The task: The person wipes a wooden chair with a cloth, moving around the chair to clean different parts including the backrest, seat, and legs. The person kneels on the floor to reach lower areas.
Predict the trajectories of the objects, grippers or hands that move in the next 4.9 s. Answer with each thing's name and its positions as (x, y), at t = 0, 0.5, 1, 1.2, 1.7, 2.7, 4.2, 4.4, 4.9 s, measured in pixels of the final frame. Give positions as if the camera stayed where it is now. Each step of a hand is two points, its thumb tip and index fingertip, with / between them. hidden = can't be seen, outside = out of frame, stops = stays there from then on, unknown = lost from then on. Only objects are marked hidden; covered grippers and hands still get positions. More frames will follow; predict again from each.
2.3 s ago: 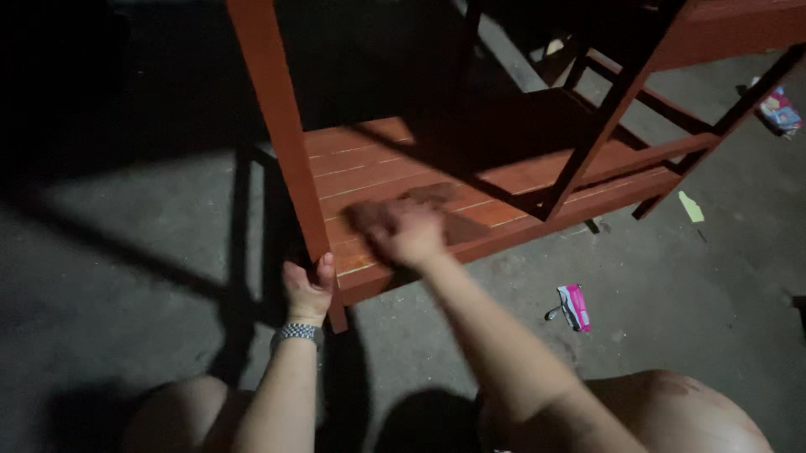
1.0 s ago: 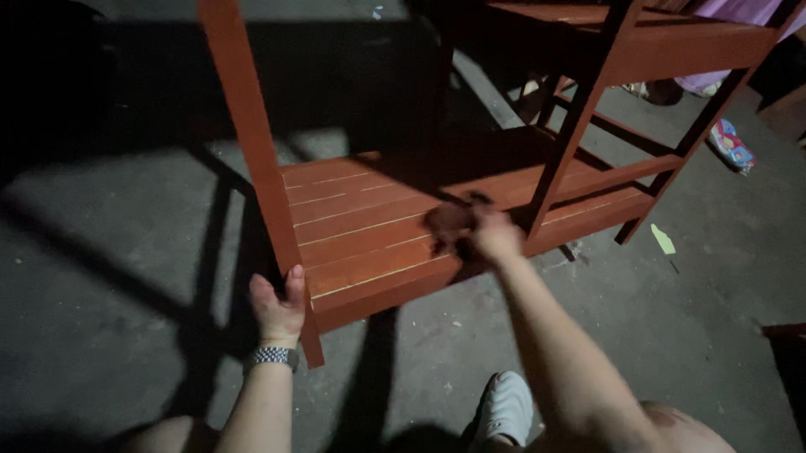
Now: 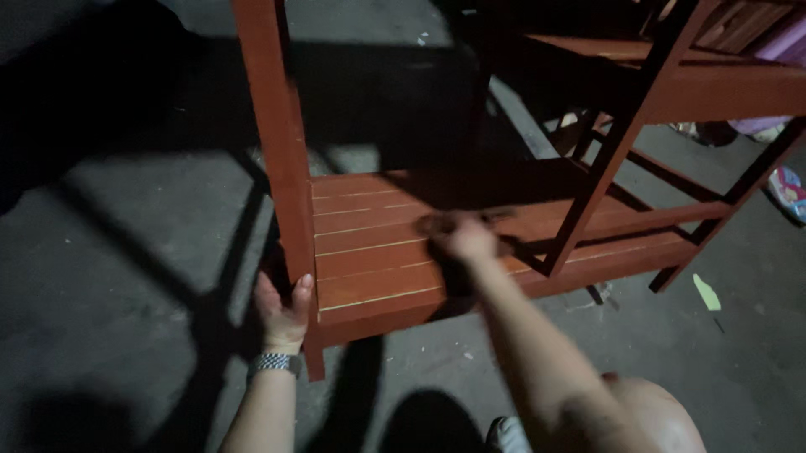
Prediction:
brown cloth: (456, 229) (390, 217) (328, 234) (337, 232) (425, 248) (432, 280) (333, 370) (351, 383) (348, 370)
red-brown wooden chair frame: (491, 208) (481, 207) (478, 209) (482, 210) (485, 214) (511, 228) (494, 216) stops
left hand: (310, 276)/(283, 248) (287, 274)/(275, 264) (290, 272)/(274, 267) (293, 277)/(280, 267) (316, 274)/(299, 249) (311, 275)/(297, 259) (325, 281)/(302, 263) (327, 278)/(304, 262) (328, 284)/(299, 272)
right hand: (430, 235)/(443, 219) (387, 230)/(381, 207) (325, 238)/(328, 219) (340, 246)/(340, 221) (416, 247)/(419, 242) (427, 314)/(437, 286) (322, 401)/(329, 367) (350, 387)/(362, 355) (339, 358)/(337, 338)

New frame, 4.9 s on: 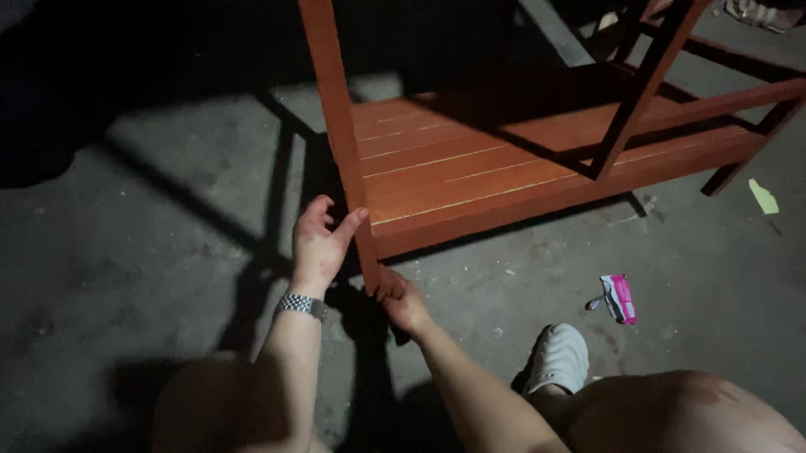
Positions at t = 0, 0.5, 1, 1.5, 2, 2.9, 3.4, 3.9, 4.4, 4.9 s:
brown cloth: (390, 297) (389, 289) (394, 282) (344, 229) (381, 254) (386, 216) (374, 177) (383, 187) (349, 129) (348, 134)
red-brown wooden chair frame: (529, 128) (531, 128) (530, 127) (530, 127) (528, 127) (527, 125) (523, 126) (528, 123) (526, 131) (505, 131)
left hand: (364, 213)/(334, 204) (367, 208)/(338, 199) (341, 247)/(348, 240) (344, 236)/(350, 217) (387, 239)/(374, 231) (395, 220)/(385, 215) (378, 175)/(375, 172) (387, 182)/(386, 177) (359, 119)/(354, 108) (358, 129)/(358, 116)
right hand: (381, 286)/(376, 269) (383, 276)/(376, 272) (409, 275)/(402, 243) (423, 206)/(421, 183) (391, 157)/(410, 121) (394, 163)/(410, 147) (398, 159)/(404, 163) (408, 159)/(401, 166) (428, 180)/(432, 151) (417, 176)/(403, 187)

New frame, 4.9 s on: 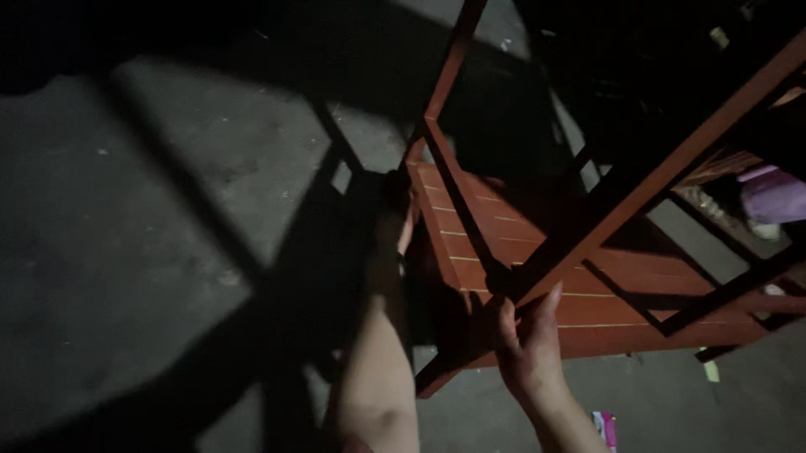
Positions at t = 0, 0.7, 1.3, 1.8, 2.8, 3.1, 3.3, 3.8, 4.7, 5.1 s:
brown cloth: (398, 191) (422, 290) (441, 208) (432, 260) (563, 394) (566, 381) (555, 372) (699, 365) outside outside
red-brown wooden chair frame: (592, 267) (594, 261) (614, 264) (623, 258) (634, 232) stops
left hand: (414, 192)/(412, 178) (423, 309)/(418, 295) (455, 245)/(439, 222) (442, 274)/(431, 259) (512, 327)/(505, 318) (498, 338)/(486, 327) (484, 346)/(474, 331) (560, 352)/(539, 336) (673, 304)/(658, 294) (683, 283)/(674, 271)
right hand: (531, 294)/(502, 295) (481, 267)/(492, 261) (474, 334)/(480, 282) (445, 335)/(448, 290) (637, 410)/(617, 370) (661, 425)/(631, 372) (667, 433)/(637, 372) (759, 405)/(728, 345) outside outside

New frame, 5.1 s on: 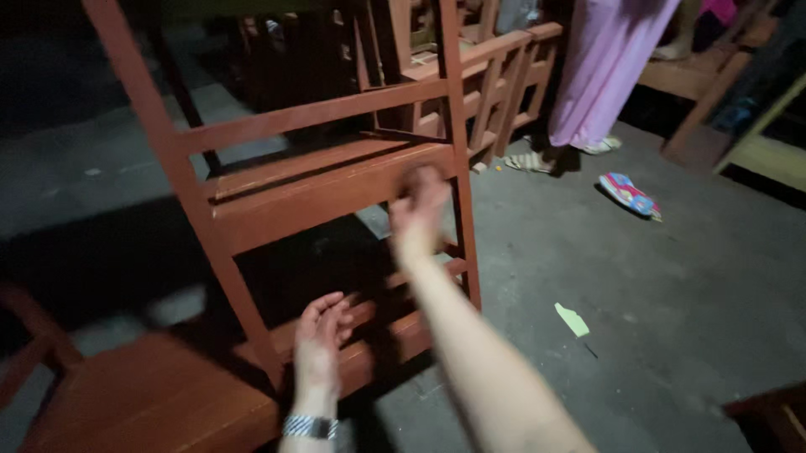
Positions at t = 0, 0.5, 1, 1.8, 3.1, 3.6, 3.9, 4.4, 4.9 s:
brown cloth: (422, 191) (344, 258) (372, 283) (394, 169) (426, 290) (429, 277) (430, 322) (463, 355) (451, 356)
left hand: (332, 308)/(337, 297) (344, 333)/(354, 313) (311, 271)/(356, 239) (335, 302)/(345, 288) (390, 333)/(400, 335) (396, 324)/(403, 326) (398, 333)/(403, 335) (397, 329)/(404, 330) (413, 346)/(418, 347)
right hand: (417, 191)/(422, 164) (343, 295)/(346, 244) (363, 322)/(386, 259) (400, 213)/(402, 147) (432, 313)/(441, 262) (432, 299)/(441, 263) (434, 341)/(443, 295) (456, 356)/(453, 321) (446, 368)/(450, 327)

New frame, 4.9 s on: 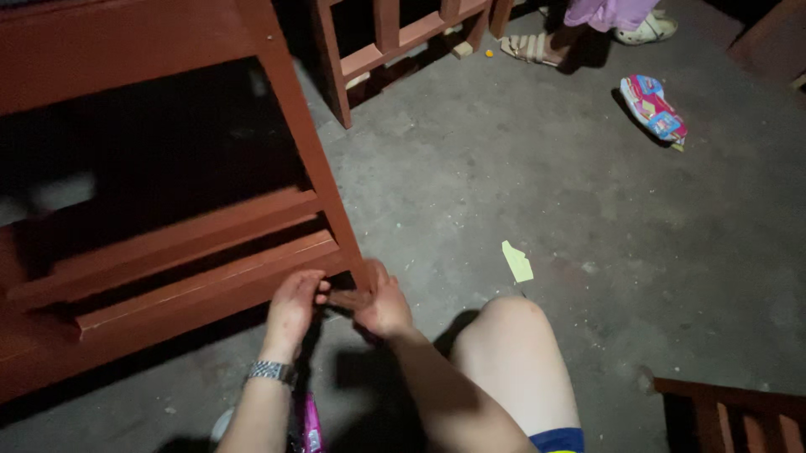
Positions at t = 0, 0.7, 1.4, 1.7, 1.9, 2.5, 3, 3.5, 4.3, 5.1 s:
brown cloth: (359, 292) (365, 279) (371, 284) (381, 251) (390, 251) (362, 216) (388, 304) (388, 312) (389, 271) (390, 270)
left hand: (312, 277)/(324, 276) (328, 286)/(341, 285) (373, 270)/(379, 248) (370, 244)/(378, 231) (376, 233)/(376, 224) (265, 240)/(317, 227) (327, 268)/(347, 281) (352, 289)/(365, 279) (386, 284)/(363, 258) (371, 268)/(368, 256)
right hand: (348, 305)/(367, 258) (348, 280)/(366, 254) (380, 283)/(388, 245) (393, 268)/(407, 221) (392, 273)/(402, 229) (364, 232)/(384, 187) (392, 291)/(401, 280) (411, 283)/(393, 287) (391, 278)/(397, 245) (385, 275)/(391, 245)

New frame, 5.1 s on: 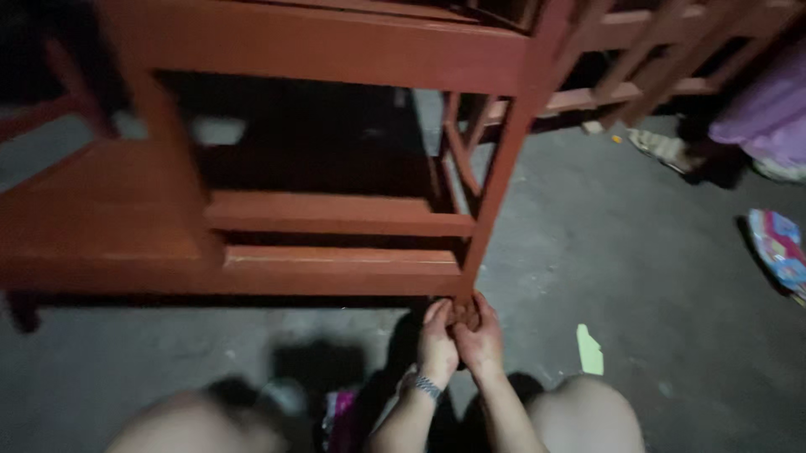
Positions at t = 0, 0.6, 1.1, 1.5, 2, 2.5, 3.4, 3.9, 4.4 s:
brown cloth: (463, 315) (502, 308) (546, 256) (572, 189) (582, 185) (553, 193) (433, 203) (432, 201) (421, 193)
red-brown wooden chair frame: (214, 182) (214, 182) (214, 182) (234, 161) (276, 158) (302, 165) (279, 141) (296, 152) (313, 149)
left hand: (447, 305)/(446, 292) (475, 308)/(477, 272) (462, 218)/(457, 195) (501, 157)/(475, 142) (527, 149)/(494, 152) (492, 145)/(485, 135) (456, 145)/(431, 134) (462, 134)/(437, 124) (477, 204)/(469, 193)
right hand: (459, 318)/(473, 291) (537, 303)/(523, 266) (577, 254)/(583, 222) (598, 187)/(625, 153) (609, 177)/(635, 152) (579, 188)/(578, 165) (425, 207)/(426, 177) (419, 203)/(423, 176) (412, 192)/(415, 173)

